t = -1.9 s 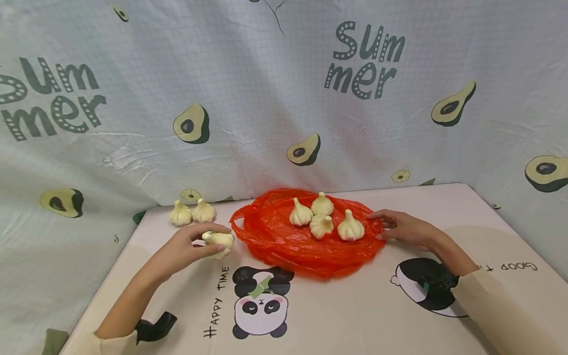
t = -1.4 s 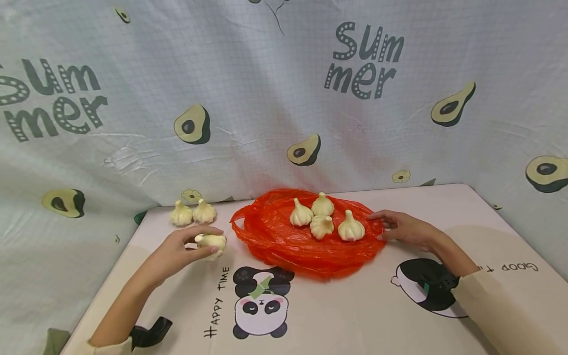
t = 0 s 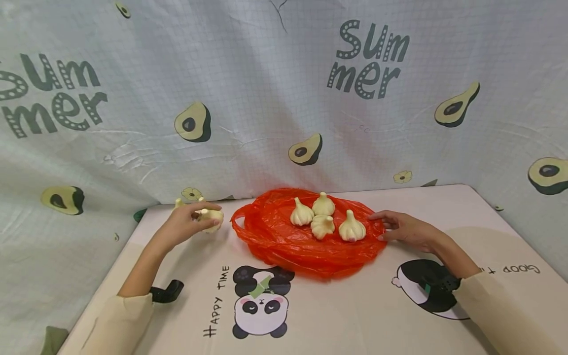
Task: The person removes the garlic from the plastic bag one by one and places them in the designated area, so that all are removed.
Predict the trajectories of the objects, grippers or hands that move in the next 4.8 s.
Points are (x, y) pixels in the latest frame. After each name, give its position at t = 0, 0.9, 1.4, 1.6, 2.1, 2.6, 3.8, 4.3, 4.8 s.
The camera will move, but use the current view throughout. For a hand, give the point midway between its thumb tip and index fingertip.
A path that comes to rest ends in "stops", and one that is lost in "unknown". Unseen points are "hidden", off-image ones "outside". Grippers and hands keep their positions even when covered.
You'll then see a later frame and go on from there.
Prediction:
white garlic bulb: (211, 220) (214, 215) (215, 213) (217, 212) (223, 214) stops
left hand: (216, 217) (218, 213) (219, 212) (220, 211) (229, 214) (229, 209) (225, 207) (232, 200) (247, 199)

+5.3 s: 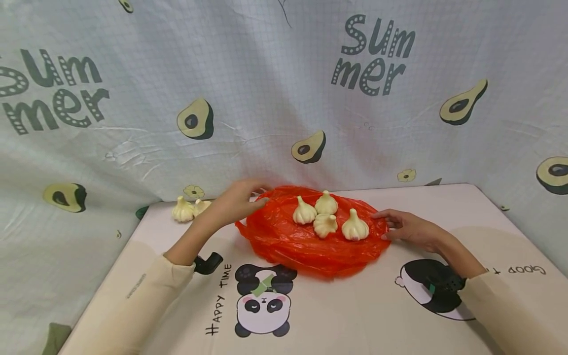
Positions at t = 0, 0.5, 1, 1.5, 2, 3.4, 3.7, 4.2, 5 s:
white garlic bulb: (304, 212) (304, 212) (304, 212) (304, 214) (303, 217) (295, 218) (291, 219) (287, 220) (280, 219)
left hand: (267, 197) (285, 195) (300, 199) (305, 214) (309, 221) (300, 223) (296, 224) (292, 224) (285, 223)

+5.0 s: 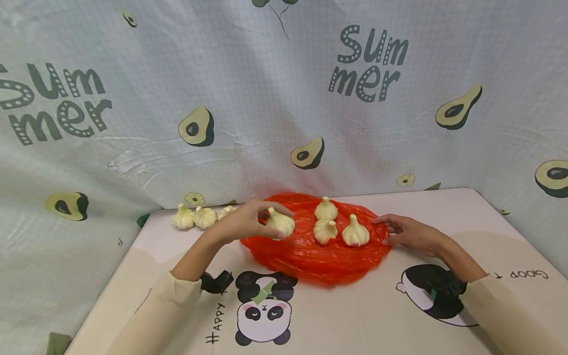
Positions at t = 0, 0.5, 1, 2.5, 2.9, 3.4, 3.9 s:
white garlic bulb: (280, 225) (273, 228) (260, 233) (199, 238) (189, 239) (175, 237) (168, 240)
left hand: (285, 228) (278, 230) (265, 234) (205, 238) (195, 237) (182, 235) (173, 237)

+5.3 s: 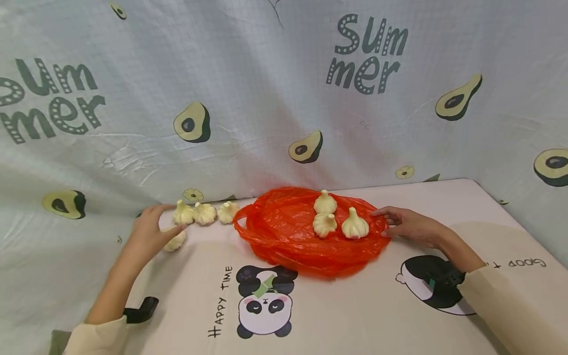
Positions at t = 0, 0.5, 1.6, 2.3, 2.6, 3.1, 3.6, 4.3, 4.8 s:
left hand: (178, 217) (214, 211) (296, 219) (328, 214) (325, 216) (327, 218) (327, 222) (329, 222) (331, 225)

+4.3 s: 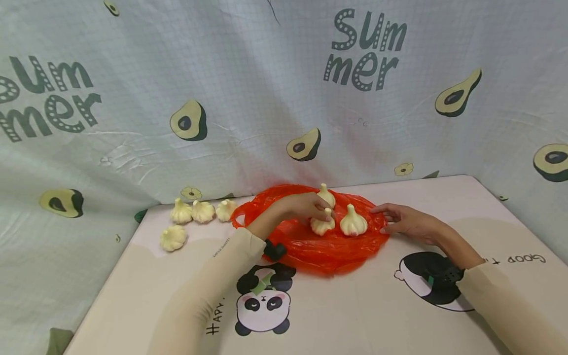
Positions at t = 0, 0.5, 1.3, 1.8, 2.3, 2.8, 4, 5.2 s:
white garlic bulb: (322, 223) (323, 223) (323, 225) (322, 226) (322, 226) (314, 217) (260, 230) (220, 228)
left hand: (327, 219) (330, 223) (331, 226) (330, 226) (329, 226) (321, 215) (266, 227) (224, 223)

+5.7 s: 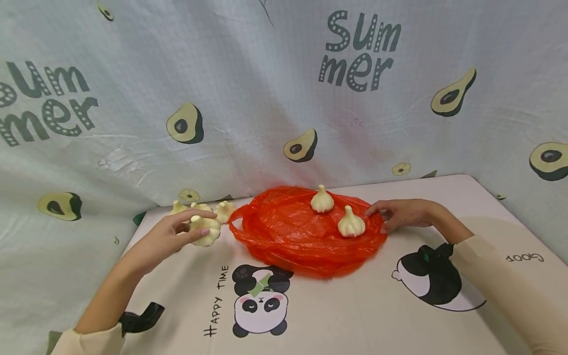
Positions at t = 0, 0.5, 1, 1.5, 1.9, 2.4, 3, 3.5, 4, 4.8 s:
white garlic bulb: (205, 231) (203, 230) (200, 231) (196, 234) (195, 235) (195, 235) (202, 240) (195, 238) stops
left hand: (209, 224) (207, 225) (205, 225) (199, 228) (198, 230) (198, 229) (202, 233) (195, 229) (190, 226) (193, 211)

